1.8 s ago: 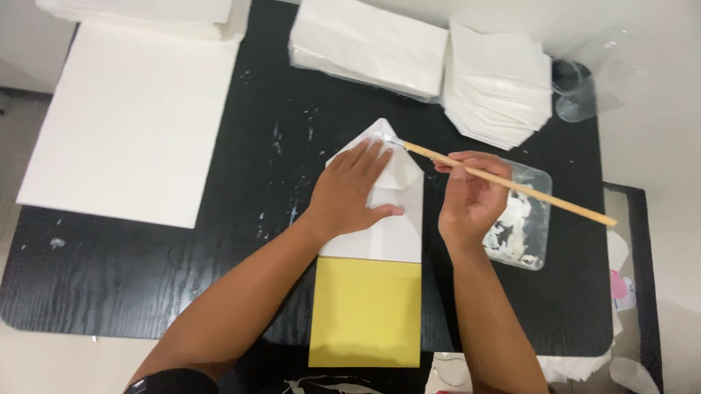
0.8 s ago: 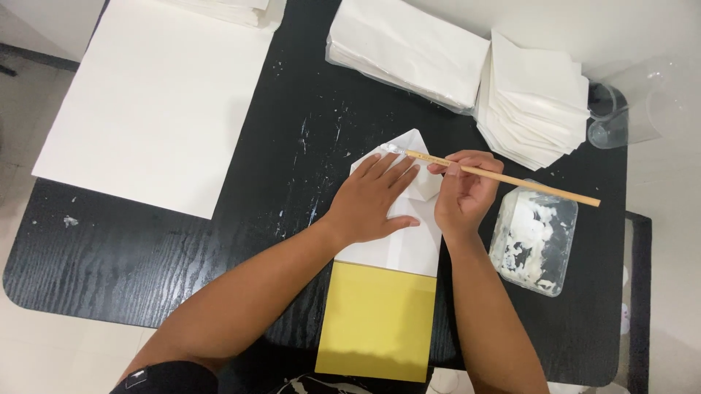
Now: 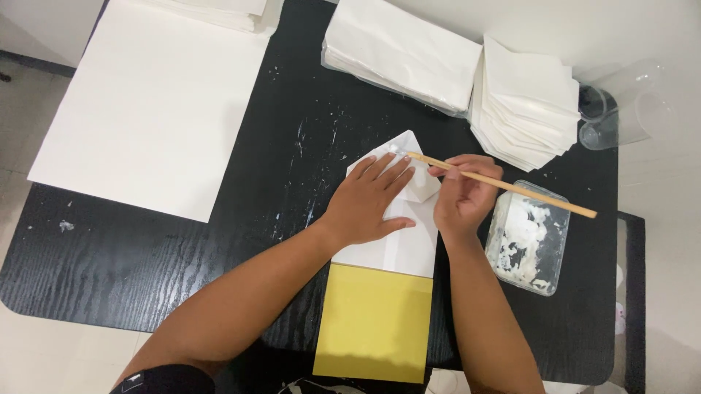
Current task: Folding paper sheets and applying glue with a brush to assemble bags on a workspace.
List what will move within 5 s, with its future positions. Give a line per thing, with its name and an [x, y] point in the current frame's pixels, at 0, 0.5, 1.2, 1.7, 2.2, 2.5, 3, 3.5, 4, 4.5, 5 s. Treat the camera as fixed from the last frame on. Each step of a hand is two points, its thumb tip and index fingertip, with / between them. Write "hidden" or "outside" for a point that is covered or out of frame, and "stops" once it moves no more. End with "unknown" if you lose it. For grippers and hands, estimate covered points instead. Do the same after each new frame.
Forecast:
long wooden glue brush: [495, 183] [500, 179] [500, 184] [500, 188] [499, 186] [499, 188] [495, 186] [493, 187] [508, 190] [506, 192] [594, 185]
right hand: [455, 166]/[462, 169] [464, 160]/[471, 163] [463, 162]/[469, 167] [461, 166]/[471, 169] [464, 164]/[472, 166] [465, 167]/[473, 165] [463, 168]/[468, 165] [462, 171]/[466, 165] [473, 178]/[480, 172] [471, 175]/[478, 169] [546, 179]/[592, 155]

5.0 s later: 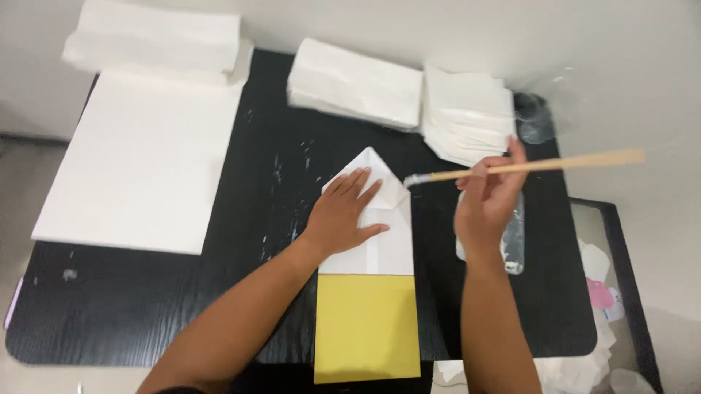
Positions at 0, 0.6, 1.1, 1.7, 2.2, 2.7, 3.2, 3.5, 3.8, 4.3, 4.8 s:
long wooden glue brush: [524, 167] [547, 192] [520, 188] stops
white paper bag: [368, 217] [381, 224] [381, 223] [369, 220] stops
left hand: [387, 228]/[380, 182] [387, 226]/[388, 187] [380, 209]/[383, 192] [369, 196]/[357, 145] [366, 195]/[358, 146] [365, 197]/[360, 148] [365, 195]/[369, 170] [367, 204]/[367, 185] [367, 205]/[366, 194] [365, 203]/[359, 188] [363, 201]/[350, 178]
right hand: [482, 167]/[512, 143] [530, 202]/[560, 190] [482, 181]/[511, 160] [371, 171]/[382, 158] [369, 181]/[378, 166] [373, 177]/[381, 146] [386, 190]/[382, 162] [389, 192]/[381, 166] [388, 194]/[376, 170] [391, 194]/[379, 178] [388, 195]/[376, 191]

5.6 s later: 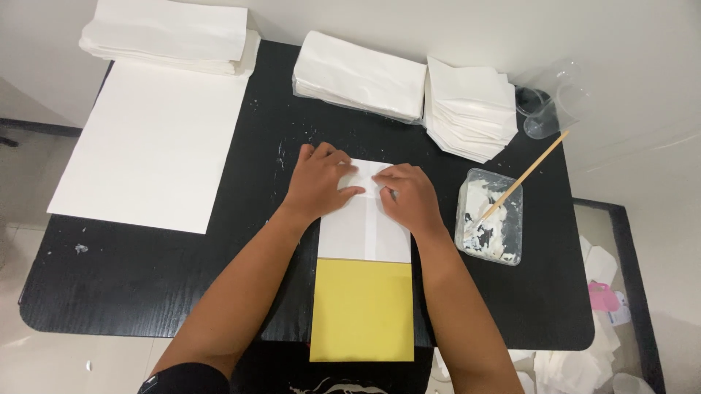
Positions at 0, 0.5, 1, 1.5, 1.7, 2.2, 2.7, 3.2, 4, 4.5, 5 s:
white paper bag: [365, 211] [365, 212] [365, 212] [364, 210] [366, 211] [365, 210] [364, 209] [364, 211] [364, 222] [379, 217] [435, 155]
yellow and brown cardboard template: [364, 291] [364, 291] [364, 291] [364, 291] [364, 291] [364, 291] [364, 291] [364, 291] [353, 306] [340, 294] [324, 149]
left hand: [358, 188]/[353, 172] [360, 189]/[353, 168] [362, 189]/[356, 172] [359, 189]/[353, 175] [362, 188]/[359, 177] [356, 186]/[349, 173] [362, 188]/[368, 185] [356, 207]/[354, 178] [354, 172]/[357, 149] [373, 184]/[358, 141] [280, 159]/[214, 100]
right hand: [387, 185]/[375, 183] [389, 179]/[377, 175] [400, 180]/[386, 172] [397, 187]/[375, 183] [395, 189]/[372, 176] [395, 182]/[381, 181] [392, 184]/[379, 178] [393, 185]/[381, 182] [383, 173]/[397, 160] [413, 162]/[416, 158] [508, 166]/[508, 172]

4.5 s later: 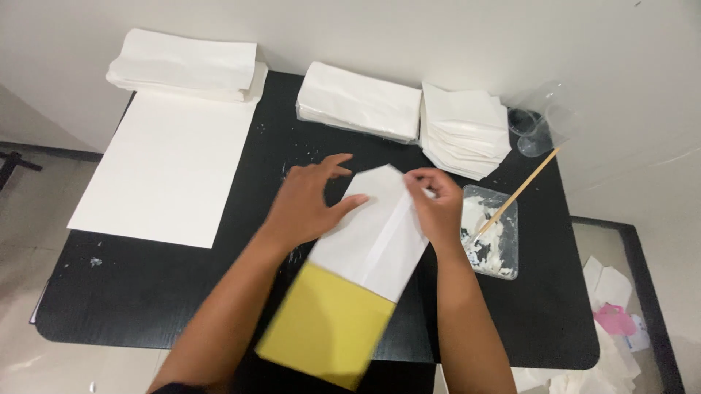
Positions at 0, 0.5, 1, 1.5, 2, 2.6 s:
white paper bag: [375, 232] [426, 172] [382, 163] [386, 164] [517, 147] [521, 98]
yellow and brown cardboard template: [337, 308] [322, 168] [280, 166] [268, 165] [246, 127] [262, 127]
left hand: [365, 199]/[351, 159] [279, 177]/[220, 125] [246, 168]/[240, 177] [231, 167]/[224, 172] [192, 155]/[186, 142] [210, 150]/[213, 154]
right hand: [406, 179]/[409, 176] [494, 181]/[495, 186] [442, 172]/[447, 178] [440, 174]/[441, 183] [549, 185]/[563, 182] [555, 122]/[563, 123]

